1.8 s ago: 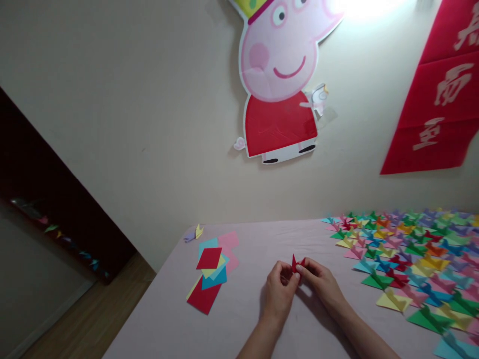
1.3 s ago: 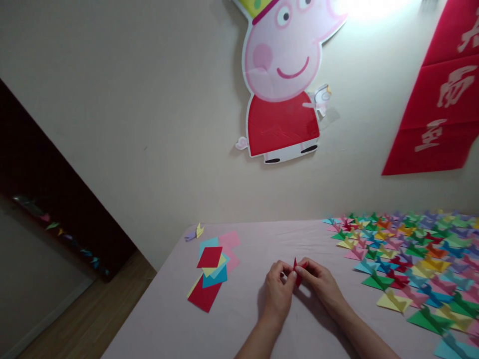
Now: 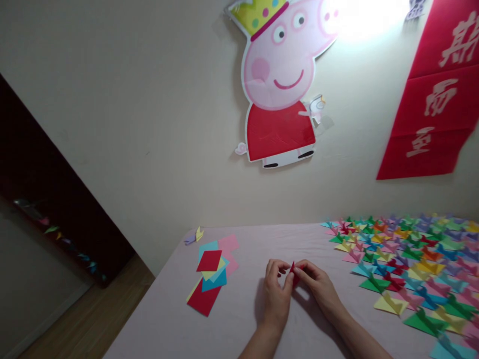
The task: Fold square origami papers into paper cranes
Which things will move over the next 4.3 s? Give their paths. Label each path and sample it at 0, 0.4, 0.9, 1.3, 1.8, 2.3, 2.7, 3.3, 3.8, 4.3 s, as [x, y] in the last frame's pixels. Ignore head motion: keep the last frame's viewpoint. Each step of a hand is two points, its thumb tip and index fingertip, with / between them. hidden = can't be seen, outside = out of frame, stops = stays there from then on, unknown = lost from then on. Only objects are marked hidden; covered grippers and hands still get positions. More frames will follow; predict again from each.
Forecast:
left hand: [289, 275]/[290, 272] [288, 274]/[290, 273] [290, 274]/[289, 277] [286, 272]/[286, 278] [288, 271]/[288, 278] [289, 272]/[288, 278] [292, 273]/[289, 275] [292, 276]/[292, 278] [289, 269]/[284, 277] [285, 264]/[283, 276]
right hand: [295, 268]/[295, 274] [294, 269]/[294, 274] [292, 274]/[292, 278] [291, 274]/[291, 279] [294, 273]/[290, 278] [294, 275]/[291, 279] [293, 272]/[294, 278] [293, 269]/[297, 277] [294, 267]/[293, 259] [294, 274]/[289, 275]

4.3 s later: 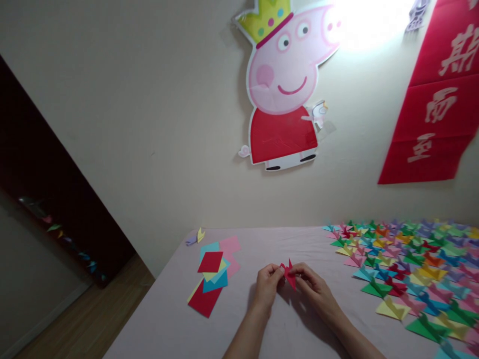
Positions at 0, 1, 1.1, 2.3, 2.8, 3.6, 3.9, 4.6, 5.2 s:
left hand: [286, 266]/[284, 278] [295, 274]/[289, 283] [294, 273]/[290, 280] [293, 280]/[288, 272] [296, 282]/[297, 288] [302, 285]/[299, 291] [300, 283]/[298, 292] [301, 281]/[299, 289] [298, 277]/[299, 287]
right hand: [295, 276]/[290, 277] [295, 271]/[295, 271] [294, 271]/[295, 275] [292, 274]/[295, 280] [294, 273]/[298, 282] [295, 272]/[298, 282] [297, 271]/[299, 281] [305, 276]/[307, 287] [303, 281]/[302, 281]

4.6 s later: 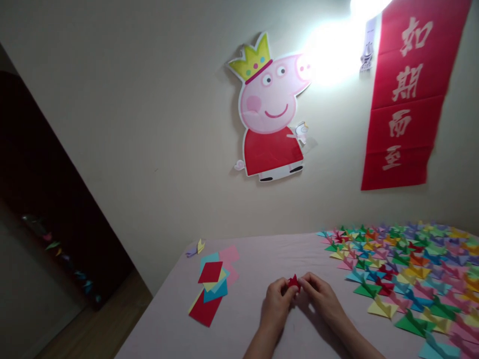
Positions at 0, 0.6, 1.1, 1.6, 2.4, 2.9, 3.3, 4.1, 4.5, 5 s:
red paper crane: [293, 282] [292, 282] [295, 283] [386, 328] [391, 327] [395, 327] stops
blue origami sheet: [216, 290] [216, 290] [216, 290] [216, 290] [216, 290] [216, 290] [216, 290] [215, 290] [219, 289] [246, 286]
left hand: [297, 285]/[296, 294] [293, 281]/[295, 292] [297, 293]/[297, 296] [294, 289]/[295, 293] [296, 292]/[298, 295] [233, 279]/[235, 271] [213, 304]/[213, 288] [213, 304]/[213, 289] [214, 294]/[212, 286] [229, 297]/[241, 286]
right hand: [299, 279]/[302, 290] [298, 284]/[297, 285] [296, 286]/[295, 288] [379, 318]/[385, 324] unknown

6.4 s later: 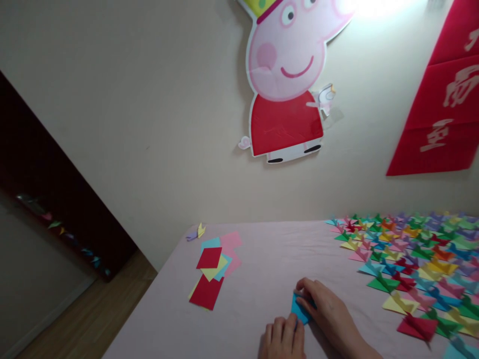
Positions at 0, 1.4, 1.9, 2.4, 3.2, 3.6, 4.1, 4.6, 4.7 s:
blue origami sheet: [301, 309] [301, 317] [304, 310] [305, 311] [304, 312] [306, 317] stops
small stack of red and blue papers: [206, 292] [206, 292] [206, 292] [206, 292] [206, 292] [206, 292] [217, 292] [216, 287] [211, 273]
left hand: [297, 327]/[301, 323] [306, 333]/[303, 320] unknown
right hand: [303, 299]/[298, 295] [299, 295]/[298, 300] [313, 308]/[305, 288] [326, 302]/[315, 296] [313, 313]/[311, 302] [314, 312]/[312, 309] [315, 312]/[318, 317] stops

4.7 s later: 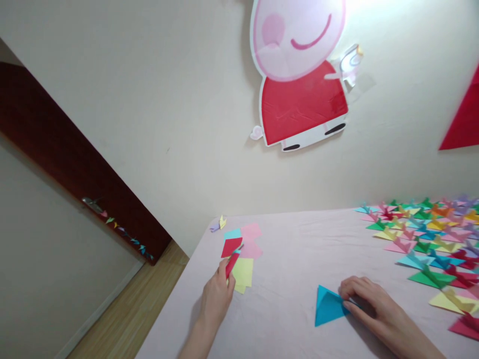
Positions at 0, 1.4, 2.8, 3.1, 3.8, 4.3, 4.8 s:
blue origami sheet: [330, 306] [329, 304] [331, 296] [332, 296] [330, 293] [330, 293] [327, 290]
small stack of red and blue papers: [234, 260] [244, 255] stops
left hand: [228, 274]/[229, 262] [314, 314]/[338, 308] [313, 306]/[327, 297] [316, 303]/[325, 296] [311, 294]/[324, 291] [313, 295]/[322, 291] [353, 345]/[340, 306]
right hand: [342, 299]/[347, 307] [341, 299]/[329, 305] [346, 293]/[344, 299] [343, 290]/[344, 296] [337, 282]/[340, 292] stops

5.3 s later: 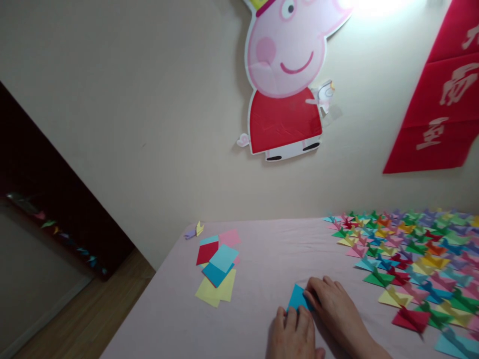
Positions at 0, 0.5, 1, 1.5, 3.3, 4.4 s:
blue origami sheet: [299, 299] [304, 299] [305, 300] [301, 300] [310, 315] [305, 313]
left hand: [325, 352]/[309, 312] [324, 344]/[308, 309] [320, 342]/[308, 310] [315, 349]/[293, 314] outside/[302, 310] [304, 333]/[312, 322]
right hand: [308, 288]/[309, 296] [314, 305]/[305, 290] [329, 301]/[313, 283] [314, 303]/[305, 291] [315, 323]/[315, 323] [311, 301]/[307, 302]

